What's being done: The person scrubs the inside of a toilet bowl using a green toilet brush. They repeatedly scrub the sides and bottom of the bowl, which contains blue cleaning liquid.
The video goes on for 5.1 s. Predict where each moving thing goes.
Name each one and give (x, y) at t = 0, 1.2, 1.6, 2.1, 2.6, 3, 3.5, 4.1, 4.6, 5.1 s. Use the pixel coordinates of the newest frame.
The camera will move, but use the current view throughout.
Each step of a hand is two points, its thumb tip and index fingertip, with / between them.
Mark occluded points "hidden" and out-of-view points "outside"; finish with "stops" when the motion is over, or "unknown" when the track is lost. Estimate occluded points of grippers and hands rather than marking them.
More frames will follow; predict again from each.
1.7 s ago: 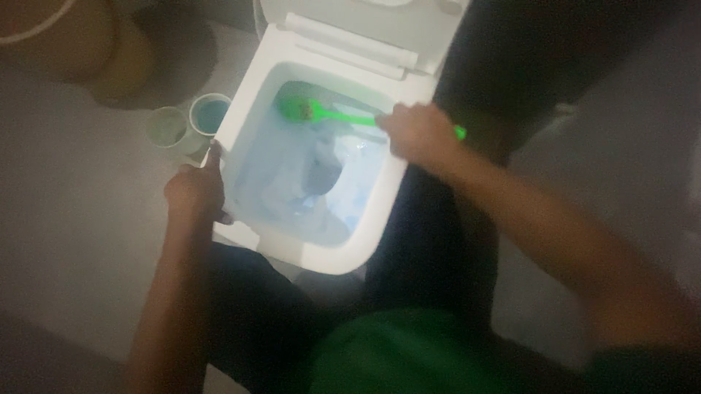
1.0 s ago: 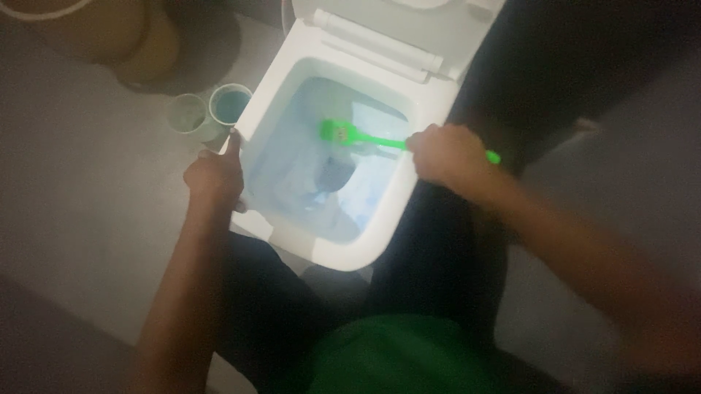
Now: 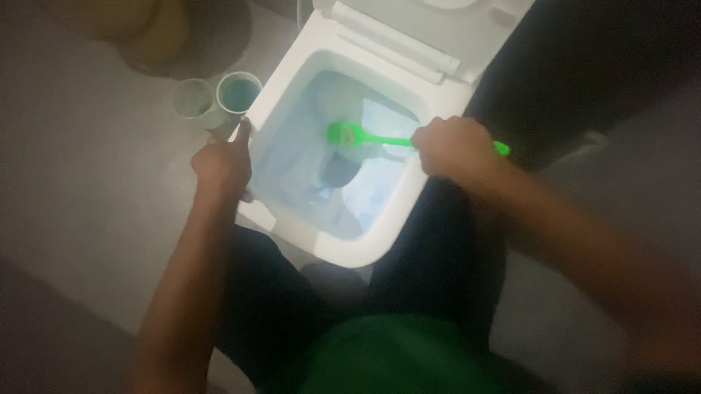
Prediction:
green toilet brush: (409, 142) (428, 118) (417, 148) (400, 96) (375, 94) (359, 132) (356, 130) (360, 138) (351, 152) (349, 160)
left hand: (240, 138)/(225, 135) (236, 165)/(240, 121) (236, 149)/(241, 120) (233, 153)/(242, 124) (239, 139)/(223, 135) (243, 163)/(245, 124) (245, 137)/(229, 129) (246, 145)/(242, 122) (242, 158)/(243, 121) (243, 167)/(243, 122)
right hand: (429, 152)/(432, 151) (443, 129)/(448, 128) (430, 152)/(440, 153) (422, 79)/(424, 93) (395, 76)/(399, 79) (374, 124)/(378, 124) (374, 115)/(376, 113) (378, 131)/(384, 133) (355, 157)/(357, 154) (360, 168)/(354, 166)

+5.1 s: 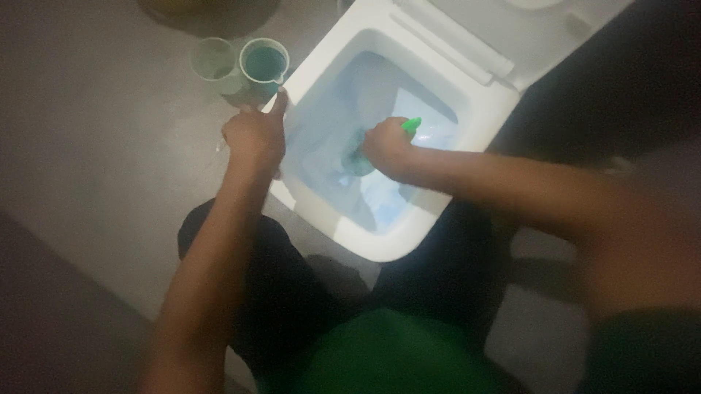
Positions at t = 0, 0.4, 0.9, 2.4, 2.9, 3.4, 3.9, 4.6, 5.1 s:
green toilet brush: (380, 146) (378, 145) (389, 117) (370, 130) (386, 123) (388, 139) (388, 132) (387, 122) (374, 143)
left hand: (270, 134)/(278, 86) (270, 128)/(278, 86) (271, 125)/(279, 84) (268, 125)/(278, 86) (268, 118)/(278, 87) (268, 125)/(278, 88) (267, 126)/(276, 89) (265, 127)/(275, 87) (266, 136)/(277, 88)
right hand: (391, 156)/(384, 152) (391, 153)/(386, 150) (397, 107)/(391, 102) (377, 141)/(377, 137) (388, 125)/(389, 123) (398, 145)/(399, 143) (394, 134)/(397, 131) (392, 130)/(392, 123) (388, 152)/(385, 146)

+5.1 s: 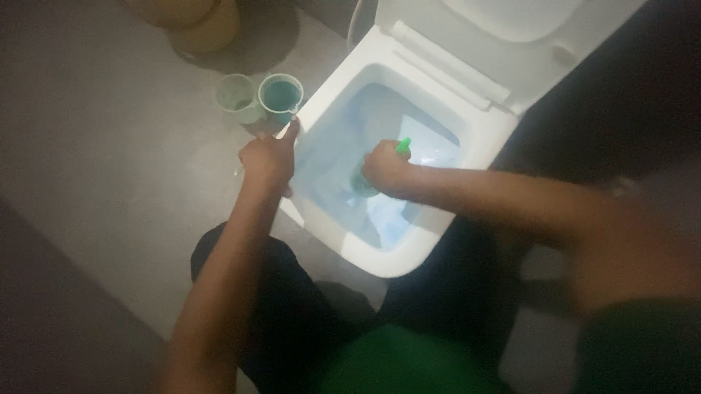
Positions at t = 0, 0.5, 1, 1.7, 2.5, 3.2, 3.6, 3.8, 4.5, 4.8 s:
green toilet brush: (381, 169) (387, 169) (386, 159) (385, 165) (397, 144) (396, 147) (395, 143) (394, 135) (392, 147) (420, 128)
left hand: (281, 162)/(292, 119) (283, 149)/(294, 118) (284, 144)/(292, 120) (279, 147)/(293, 117) (281, 145)/(293, 119) (281, 161)/(292, 117) (281, 157)/(291, 116) (283, 150)/(292, 115) (281, 141)/(293, 114) (279, 144)/(292, 115)
right hand: (394, 176)/(391, 171) (394, 176)/(389, 173) (401, 164)/(396, 159) (382, 167)/(382, 161) (413, 137)/(415, 139) (408, 135)/(413, 139) (405, 132)/(408, 135) (402, 124)/(405, 129) (398, 143)/(399, 143) (438, 119)/(443, 122)

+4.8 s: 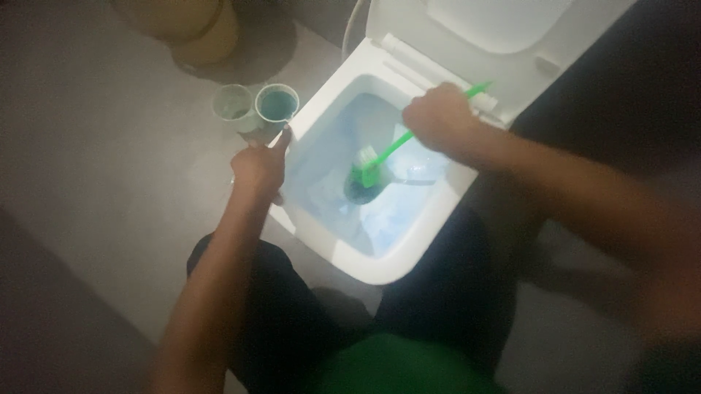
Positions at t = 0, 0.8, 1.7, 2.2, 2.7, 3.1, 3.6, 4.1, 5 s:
green toilet brush: (410, 135) (398, 158) (349, 180) (377, 158) (435, 122) (414, 153) (393, 197) (381, 202) (393, 181)
left hand: (273, 155)/(285, 127) (271, 159)/(284, 129) (276, 203)/(289, 129) (273, 201)/(285, 128) (271, 201)/(283, 128) (273, 201)/(284, 127) (277, 204)/(286, 128) (278, 202)/(288, 127) (269, 166)/(282, 129)
right hand: (426, 126)/(432, 128) (415, 146)/(413, 145) (354, 194)/(351, 186) (378, 146)/(376, 143) (452, 125)/(464, 126) (425, 171)/(432, 170) (403, 224)/(409, 224) (382, 220)/(390, 225) (411, 181)/(422, 183)

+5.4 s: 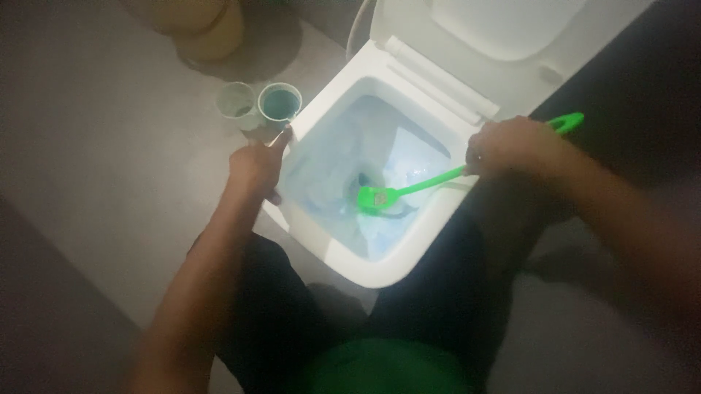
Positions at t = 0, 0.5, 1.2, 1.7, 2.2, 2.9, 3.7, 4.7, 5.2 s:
green toilet brush: (456, 173) (436, 196) (424, 197) (461, 192) (452, 124) (443, 143) (437, 155) (450, 174) (396, 194)
left hand: (271, 171)/(286, 132) (272, 200)/(286, 129) (274, 203)/(291, 126) (267, 200)/(286, 125) (267, 181)/(282, 124) (269, 159)/(286, 125) (271, 164)/(283, 124) (275, 166)/(286, 127) (275, 158)/(288, 129)
right hand: (466, 178)/(478, 175) (448, 195)/(456, 193) (441, 193)/(449, 181) (477, 188)/(483, 180) (472, 134)/(474, 139) (460, 160)/(464, 161) (448, 173)/(452, 173) (454, 156)/(482, 159) (410, 194)/(414, 194)

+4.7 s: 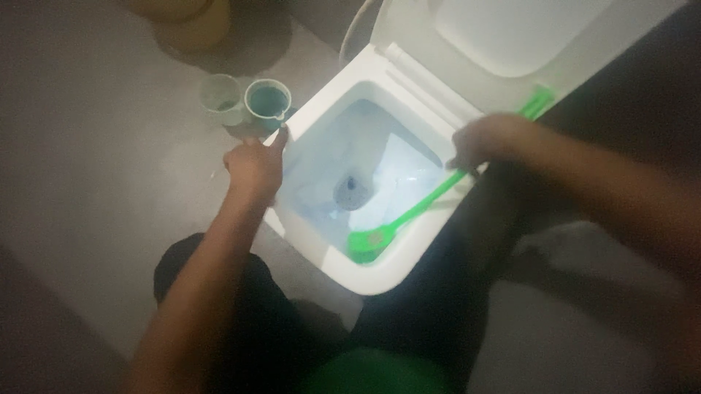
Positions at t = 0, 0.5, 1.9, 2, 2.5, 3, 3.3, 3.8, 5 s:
green toilet brush: (447, 185) (393, 201) (464, 151) (465, 159) (433, 200) (387, 221) (439, 214) (456, 161) (423, 163)
right hand: (452, 168)/(479, 173) (407, 203)/(410, 203) (467, 147)/(488, 142) (469, 159)/(490, 154) (432, 196)/(462, 209) (394, 217)/(423, 239) (438, 205)/(473, 211) (445, 137)/(484, 132) (436, 179)/(433, 173)

